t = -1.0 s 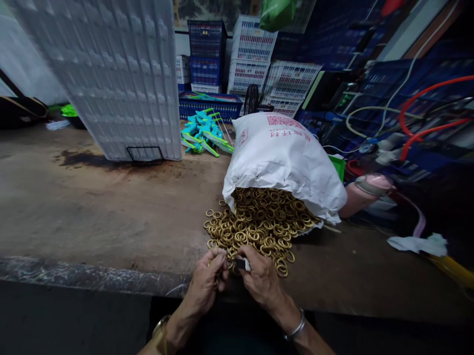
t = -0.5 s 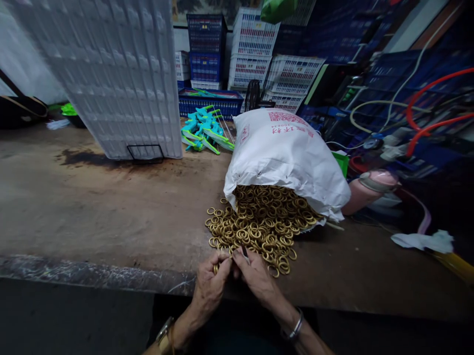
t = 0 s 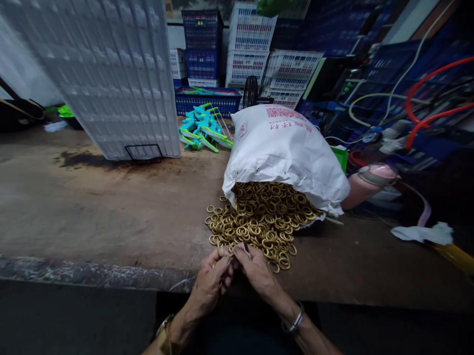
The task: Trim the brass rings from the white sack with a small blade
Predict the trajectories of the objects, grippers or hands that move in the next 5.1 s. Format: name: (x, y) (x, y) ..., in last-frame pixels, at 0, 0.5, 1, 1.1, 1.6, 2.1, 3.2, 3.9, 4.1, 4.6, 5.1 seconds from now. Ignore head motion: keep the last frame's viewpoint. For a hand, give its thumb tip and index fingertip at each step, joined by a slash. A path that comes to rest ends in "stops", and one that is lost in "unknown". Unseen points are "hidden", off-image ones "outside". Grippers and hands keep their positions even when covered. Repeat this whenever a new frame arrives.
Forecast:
small blade with white-wrapped handle: (246, 250) (238, 262) (249, 244) (248, 234) (242, 228) (245, 232) (255, 242) (258, 243) (254, 258) (242, 266) (252, 268)
handful of brass rings: (216, 264) (216, 266) (217, 279) (217, 284) (217, 276) (222, 268) (230, 265) (230, 282) (212, 278) (207, 282) (210, 286)
left hand: (231, 254)/(229, 265) (232, 256)/(229, 264) (229, 265)/(229, 277) (224, 258)/(229, 271) (223, 259)/(226, 256) (228, 252)/(228, 252) (239, 248)/(237, 254) (239, 259)/(235, 264) (221, 253)/(221, 259) (216, 262)/(214, 260) (223, 268)/(221, 258)
right hand: (235, 247)/(234, 259) (246, 270)/(233, 263) (258, 251)/(248, 244) (256, 242)/(248, 235) (249, 232)/(245, 231) (250, 236)/(243, 231) (243, 239)/(243, 248) (263, 251)/(253, 244) (257, 261)/(248, 254) (245, 272)/(239, 264) (246, 269)/(245, 269)

